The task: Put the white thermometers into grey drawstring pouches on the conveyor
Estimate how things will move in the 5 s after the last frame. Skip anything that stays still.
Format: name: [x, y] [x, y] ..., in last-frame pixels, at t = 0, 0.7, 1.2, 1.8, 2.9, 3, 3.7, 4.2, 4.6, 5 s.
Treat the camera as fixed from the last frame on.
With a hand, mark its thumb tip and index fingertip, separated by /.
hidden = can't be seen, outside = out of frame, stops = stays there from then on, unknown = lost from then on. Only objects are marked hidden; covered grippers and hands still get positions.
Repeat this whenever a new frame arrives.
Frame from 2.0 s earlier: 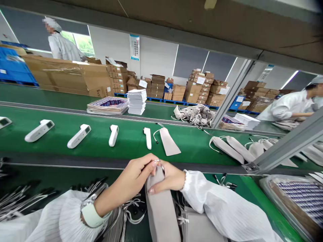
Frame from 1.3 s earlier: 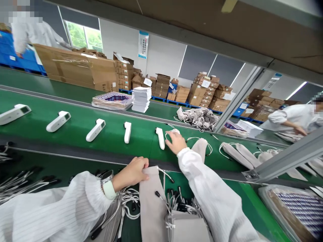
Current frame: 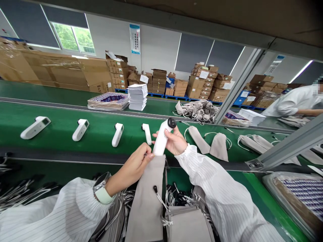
white thermometer: [147, 133] [147, 133] [147, 133] [179, 132] [209, 154] [179, 164] hidden hidden hidden hidden
white thermometer: [118, 134] [118, 134] [118, 134] [118, 134] [118, 134] [118, 134] [118, 134] [118, 134] [187, 131] [192, 153]
grey drawstring pouch: [147, 200] [161, 193] [214, 136] [267, 150] stops
grey drawstring pouch: hidden [202, 237] [204, 232] [173, 215] [181, 215] hidden [185, 213] [218, 141] [232, 145] [232, 145]
grey drawstring pouch: hidden hidden hidden hidden hidden hidden hidden [180, 204] [170, 199] [171, 204]
left hand: [151, 152]/[149, 158] [145, 144]/[146, 156] [197, 233]/[199, 202] [158, 176]/[158, 183] [170, 172]/[173, 180] [166, 165]/[167, 170] [169, 167]/[169, 183] [167, 182]/[167, 173] [159, 175]/[164, 175] [163, 173]/[161, 178]
right hand: [164, 132]/[167, 127] [154, 166]/[149, 154] [199, 135]/[206, 129] [177, 132]/[178, 124] [199, 140]/[204, 133] [182, 151]/[177, 156] [173, 191]/[166, 172] [213, 134]/[225, 128] [183, 134]/[187, 125] [195, 151]/[193, 142]

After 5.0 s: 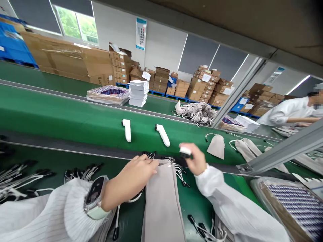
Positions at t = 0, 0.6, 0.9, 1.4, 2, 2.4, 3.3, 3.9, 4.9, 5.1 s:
white thermometer: [163, 134] [163, 134] [163, 134] [163, 134] [186, 135] [184, 137] [174, 148] hidden hidden hidden
white thermometer: [127, 130] [127, 130] [127, 130] [127, 130] [127, 130] [127, 130] [127, 130] [127, 130] [195, 137] [201, 131]
grey drawstring pouch: [161, 202] [152, 208] [157, 204] [200, 197] [258, 151] stops
grey drawstring pouch: hidden hidden hidden hidden [167, 202] [174, 200] [169, 199] [191, 194] [231, 148] [231, 148]
grey drawstring pouch: hidden hidden hidden hidden hidden hidden [186, 216] [186, 216] [170, 197] [166, 197]
left hand: [156, 171]/[154, 175] [161, 163]/[163, 167] [158, 168]/[153, 176] [168, 180]/[174, 171] [160, 186]/[154, 195] [151, 171]/[154, 170] [160, 161]/[157, 165] [156, 160]/[144, 178] [154, 169]/[155, 163] [150, 167]/[152, 165]
right hand: [189, 152]/[189, 143] [173, 161]/[165, 163] [181, 155]/[175, 152] [186, 172]/[181, 160] [186, 139]/[191, 132] unknown

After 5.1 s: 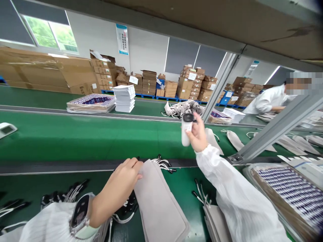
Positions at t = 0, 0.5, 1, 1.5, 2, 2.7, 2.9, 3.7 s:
white thermometer: [187, 128] [183, 141] [157, 150] hidden hidden hidden hidden hidden
grey drawstring pouch: [159, 202] [157, 208] [153, 211] [149, 217] [162, 210] [180, 142] [181, 139] [278, 176]
left hand: [140, 173]/[143, 171] [144, 181]/[151, 186] [148, 174]/[150, 178] [144, 169]/[140, 169] [125, 160]/[130, 179] [151, 177]/[154, 171] [157, 185]/[156, 172] [133, 164]/[135, 156]
right hand: [186, 131]/[194, 116] [186, 142]/[195, 126] [164, 154]/[165, 139] [150, 170]/[155, 177] [159, 175]/[146, 166] [179, 143]/[183, 136] [178, 144]/[179, 134] [146, 178]/[144, 166]

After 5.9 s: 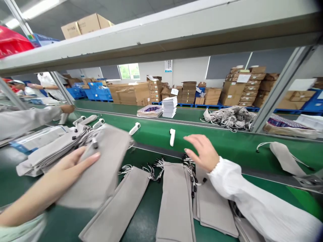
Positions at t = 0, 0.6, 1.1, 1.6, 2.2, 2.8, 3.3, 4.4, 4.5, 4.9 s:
white thermometer: [172, 137] [172, 137] [172, 137] [172, 137] [172, 137] [213, 133] [231, 118] hidden hidden hidden
stack of grey pouches: hidden [256, 213] [246, 205] [231, 203] stops
grey drawstring pouch: hidden hidden hidden hidden hidden [219, 163] [227, 169] [205, 149] [203, 150] [213, 148]
right hand: [186, 150]/[183, 139] [261, 174]/[258, 165] [248, 170]/[246, 163] outside/[267, 215] [297, 196]/[307, 203] [214, 136]/[218, 128] [239, 132]/[247, 123] [219, 142]/[217, 152] [219, 143]/[218, 160] [223, 149]/[212, 141]

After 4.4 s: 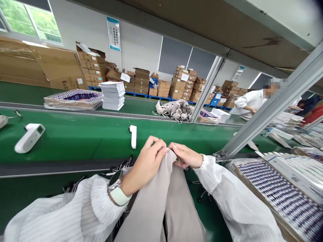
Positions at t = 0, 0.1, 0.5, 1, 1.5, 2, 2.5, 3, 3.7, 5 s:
white thermometer: [133, 136] [133, 136] [133, 136] [133, 136] [156, 136] [167, 123] [170, 137] hidden hidden hidden
white thermometer: [29, 138] [29, 138] [29, 138] [29, 138] [29, 138] [29, 138] [29, 138] [29, 138] [29, 138] [149, 102]
grey drawstring pouch: [149, 202] [146, 201] [165, 182] [194, 140] [216, 145] stops
grey drawstring pouch: hidden hidden hidden [190, 194] [178, 209] [176, 200] [176, 192] [158, 172] [179, 140] [212, 140]
grey drawstring pouch: hidden hidden hidden [141, 225] [141, 225] [141, 225] [141, 225] [141, 225] [142, 207] [142, 193]
left hand: [165, 147]/[167, 152] [165, 148]/[165, 153] [157, 129]/[157, 148] [173, 175]/[175, 164] [169, 173]/[173, 168] [163, 168]/[167, 168] [164, 151]/[164, 155] [158, 146]/[141, 162] [129, 166]/[134, 169] [145, 147]/[139, 153]
right hand: [171, 146]/[169, 157] [171, 146]/[170, 166] [176, 157]/[163, 144] [193, 139]/[200, 135] [155, 143]/[158, 131] [167, 126]/[169, 114] [166, 133]/[166, 127] [186, 115]/[182, 123] [180, 129]/[190, 121] [160, 119]/[163, 111]

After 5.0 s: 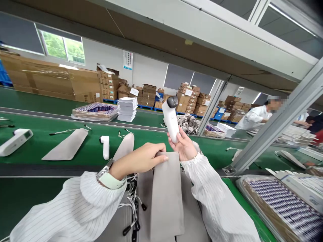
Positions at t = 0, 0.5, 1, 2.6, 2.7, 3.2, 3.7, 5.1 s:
white thermometer: [171, 119] [180, 133] hidden hidden hidden hidden hidden hidden
white thermometer: [105, 147] [105, 147] [105, 147] [150, 147] [153, 148] [209, 146] [197, 148] hidden
grey drawstring pouch: [167, 195] [154, 200] [143, 191] [188, 153] [188, 153] [188, 153] hidden hidden
grey drawstring pouch: hidden hidden hidden [156, 207] [156, 204] [154, 206] [160, 207] [189, 152]
left hand: [166, 156]/[161, 160] [169, 159]/[165, 163] [166, 140]/[165, 143] [151, 169]/[155, 177] [147, 172]/[153, 176] [144, 172]/[148, 177] [170, 169]/[169, 175] [147, 179]/[150, 176]
right hand: [177, 133]/[177, 126] [178, 140]/[182, 122] [171, 136]/[161, 153] [150, 156]/[152, 145] [156, 150]/[157, 142] [202, 141]/[208, 138] [209, 136]/[211, 134] [189, 148]/[192, 146]

